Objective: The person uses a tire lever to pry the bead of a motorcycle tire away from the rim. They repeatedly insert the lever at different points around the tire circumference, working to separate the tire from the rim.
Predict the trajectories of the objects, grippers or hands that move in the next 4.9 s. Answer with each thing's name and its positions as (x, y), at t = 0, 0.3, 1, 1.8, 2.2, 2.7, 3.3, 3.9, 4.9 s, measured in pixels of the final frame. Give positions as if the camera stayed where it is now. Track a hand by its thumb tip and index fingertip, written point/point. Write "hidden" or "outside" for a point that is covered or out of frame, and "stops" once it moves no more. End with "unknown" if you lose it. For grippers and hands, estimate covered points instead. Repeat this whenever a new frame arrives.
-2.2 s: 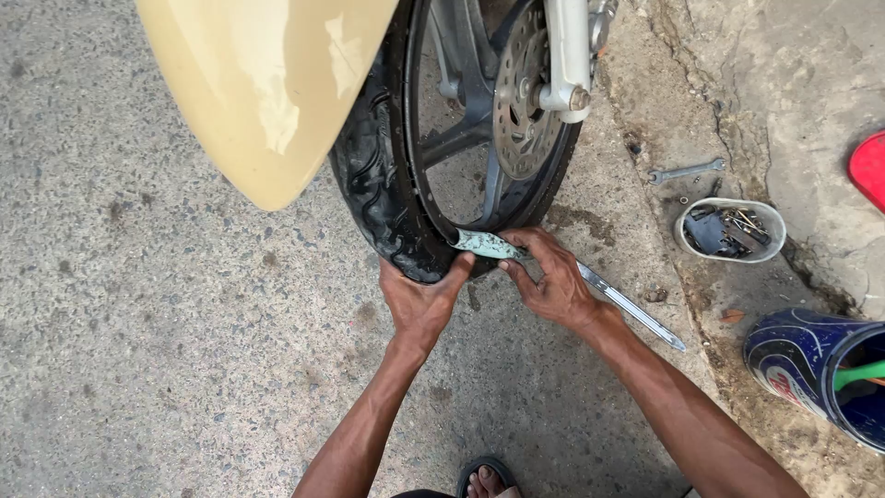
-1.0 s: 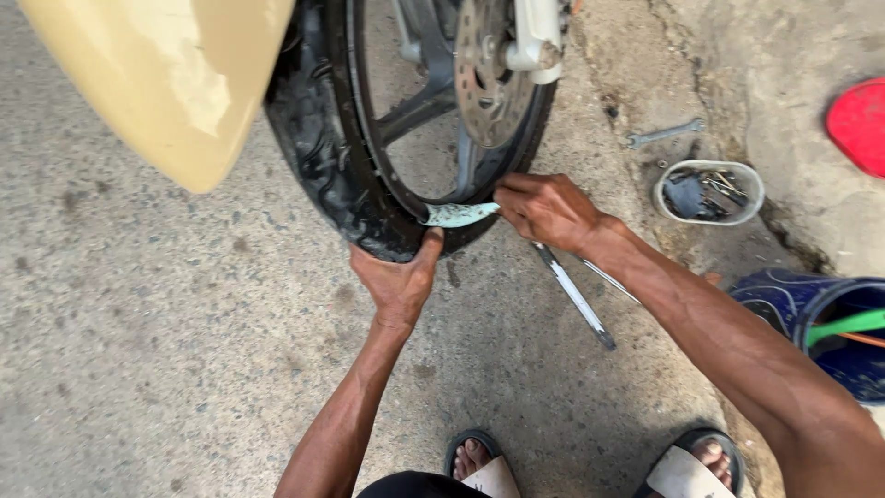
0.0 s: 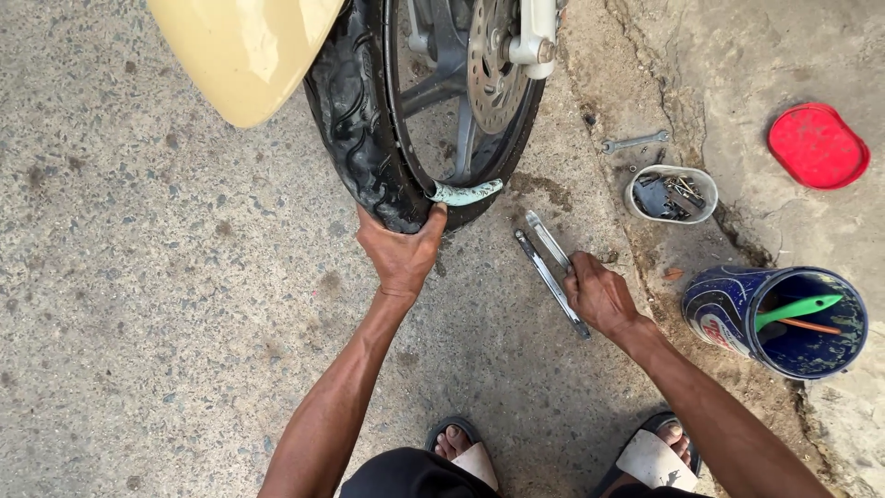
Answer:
steel tire lever: (550, 284) (550, 284) (529, 268) (481, 270) (482, 264) (506, 258) (515, 235) (472, 265) (510, 257)
motorcycle front wheel with black tire: (422, 90) (427, 90) (433, 89) (435, 99) (440, 104) (436, 108) (427, 106) stops
left hand: (439, 208)/(398, 177) (444, 208)/(396, 177) (463, 212)/(417, 185) (461, 208)/(429, 189) (464, 207)/(431, 187) (468, 208)/(415, 180) (442, 186)/(397, 163) (440, 184)/(395, 161) (445, 189)/(388, 164)
right hand: (576, 271)/(576, 275) (578, 286)/(584, 275) (540, 297)/(534, 278) (491, 300)/(494, 272) (494, 292)/(496, 266) (533, 291)/(524, 267) (555, 240)/(555, 242) (494, 308)/(498, 281) (567, 243)/(570, 253)

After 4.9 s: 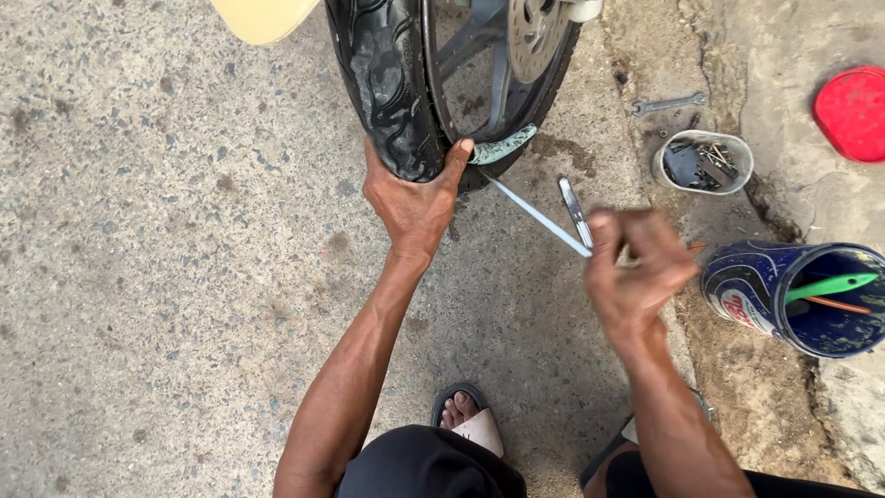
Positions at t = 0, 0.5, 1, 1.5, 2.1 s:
steel tire lever: (545, 221) (566, 194) (497, 219) (536, 206) (573, 196)
left hand: (468, 148)/(407, 118) (471, 159)/(409, 127) (461, 168)/(403, 127) (474, 172)/(417, 136) (475, 148)/(407, 110)
right hand: (597, 210)/(596, 222) (626, 137)/(626, 165) (514, 268)/(514, 242) (563, 228)/(564, 218) (691, 147)/(657, 175)

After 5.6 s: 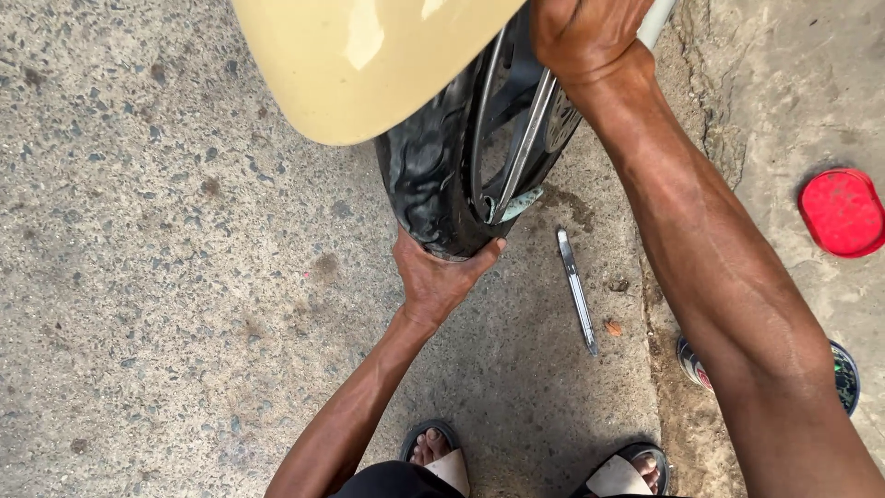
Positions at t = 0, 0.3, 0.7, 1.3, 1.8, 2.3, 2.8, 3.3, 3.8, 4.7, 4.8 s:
steel tire lever: (577, 290) (577, 290) (577, 290) (558, 277) (827, 394) (752, 371) (659, 342) (489, 273) (467, 272) (494, 268) (479, 267)
motorcycle front wheel with black tire: (477, 122) (482, 112) (480, 117) (464, 99) (419, 71) (409, 61) (450, 81) (447, 84) (444, 89) (441, 97) (438, 97)
left hand: (501, 244)/(456, 197) (499, 242)/(438, 184) (495, 241)/(432, 181) (462, 233)/(375, 170) (443, 225)/(351, 183) (442, 222)/(343, 178) (473, 232)/(405, 182) (471, 230)/(437, 199) (466, 229)/(454, 219) stops

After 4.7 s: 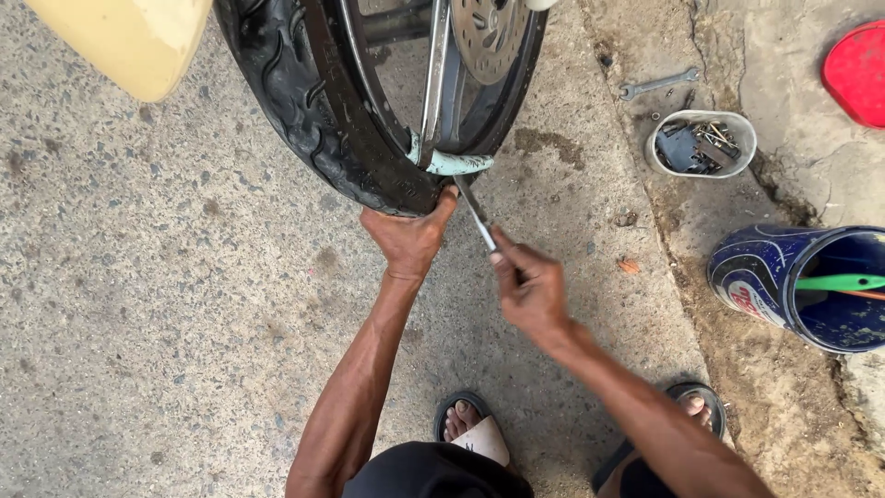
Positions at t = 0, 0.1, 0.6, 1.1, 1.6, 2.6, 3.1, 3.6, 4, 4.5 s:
steel tire lever: (434, 77) (434, 77) (434, 77) (434, 77) (434, 77) (434, 77) (434, 77) (434, 77) (435, 17) (433, 15)
steel tire lever: (480, 224) (465, 226) (500, 233) (518, 228) (510, 222) (470, 235) (493, 220) (503, 245) (526, 231) (553, 162)
motorcycle front wheel with black tire: (391, 62) (389, 63) (388, 58) (389, 61) (401, 63) (392, 70) (396, 71) (403, 46) stops
left hand: (449, 189)/(435, 181) (445, 187)/(431, 181) (446, 189)/(432, 178) (443, 193)/(427, 183) (444, 195)/(424, 175) (440, 188)/(422, 176) (442, 194)/(424, 180) (477, 197)/(431, 153) (430, 79)/(380, 52) (416, 85)/(378, 62)
right hand: (493, 255)/(485, 228) (475, 260)/(473, 232) (521, 272)/(510, 234) (592, 230)/(578, 243) (555, 251)/(546, 243) (487, 272)/(488, 247) (516, 260)/(507, 243) (533, 260)/(537, 243) (618, 220)/(585, 236) (660, 54)/(613, 110)

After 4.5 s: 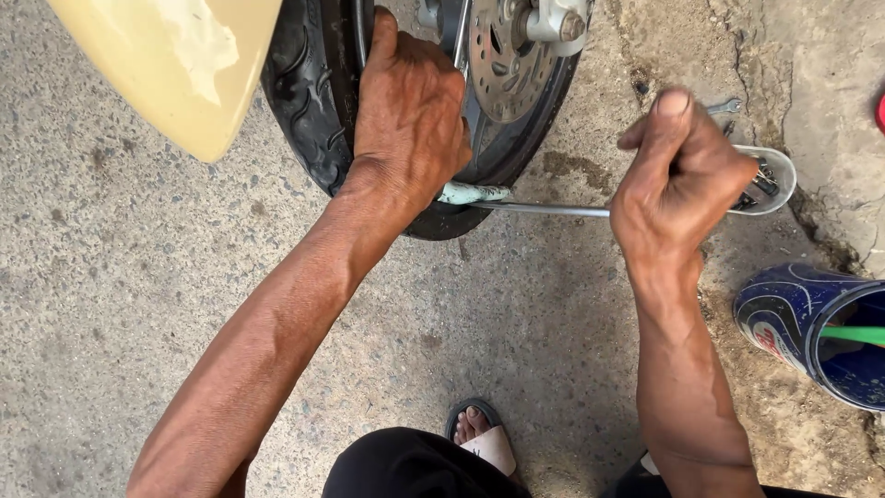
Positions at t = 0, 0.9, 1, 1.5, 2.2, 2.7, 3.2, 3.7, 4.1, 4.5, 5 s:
steel tire lever: (460, 55) (466, 56) (466, 58) (467, 63) (464, 48) (466, 40) (428, 113) stops
steel tire lever: (556, 210) (548, 123) (545, 122) (546, 134) (532, 161) (533, 167) (566, 254) (542, 304) (536, 267) (498, 262) (496, 262)
motorcycle front wheel with black tire: (426, 86) (426, 86) (426, 86) (426, 86) (426, 86) (426, 86) (426, 86) (412, 84) (408, 82) (401, 84) (399, 90)
left hand: (444, 112)/(410, 90) (455, 117)/(413, 89) (456, 118)/(413, 83) (457, 117)/(414, 79) (447, 110)/(417, 104) (452, 108)/(420, 103) (500, 164)/(457, 97) (446, 224)/(395, 187) (462, 215)/(390, 177) (458, 205)/(416, 178) (456, 207)/(419, 182)
right hand: (677, 105)/(632, 151) outside outside (665, 3)/(642, 11) (592, 81)/(583, 97) (585, 133)/(602, 132) (654, 167)/(623, 175) (572, 302)/(576, 302) (561, 316)/(551, 289) (525, 313)/(517, 289) (519, 317)/(515, 283)

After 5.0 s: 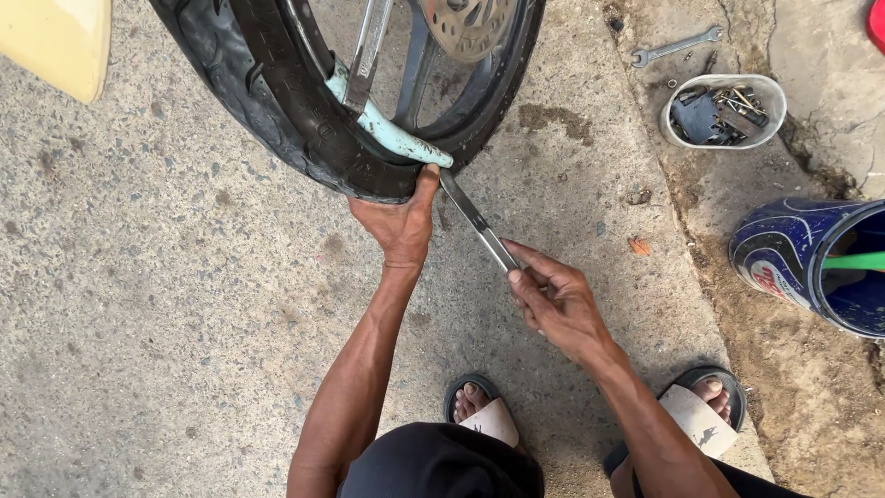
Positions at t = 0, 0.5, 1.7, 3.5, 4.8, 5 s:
steel tire lever: (369, 44) (369, 44) hidden (412, 7) (385, 5) (385, 5)
steel tire lever: (481, 228) (470, 225) (490, 214) (526, 80) (499, 191) (497, 200)
motorcycle front wheel with black tire: (355, 47) (357, 52) outside outside outside outside
left hand: (431, 172)/(389, 149) (432, 172)/(407, 154) (362, 62)/outside (377, 87)/(380, 65) (455, 194)/(326, 175) (452, 189)/(393, 163)
right hand: (510, 282)/(503, 248) (489, 273)/(483, 242) (527, 226)/(530, 228) outside (526, 227)/(517, 209) (519, 240)/(516, 215)

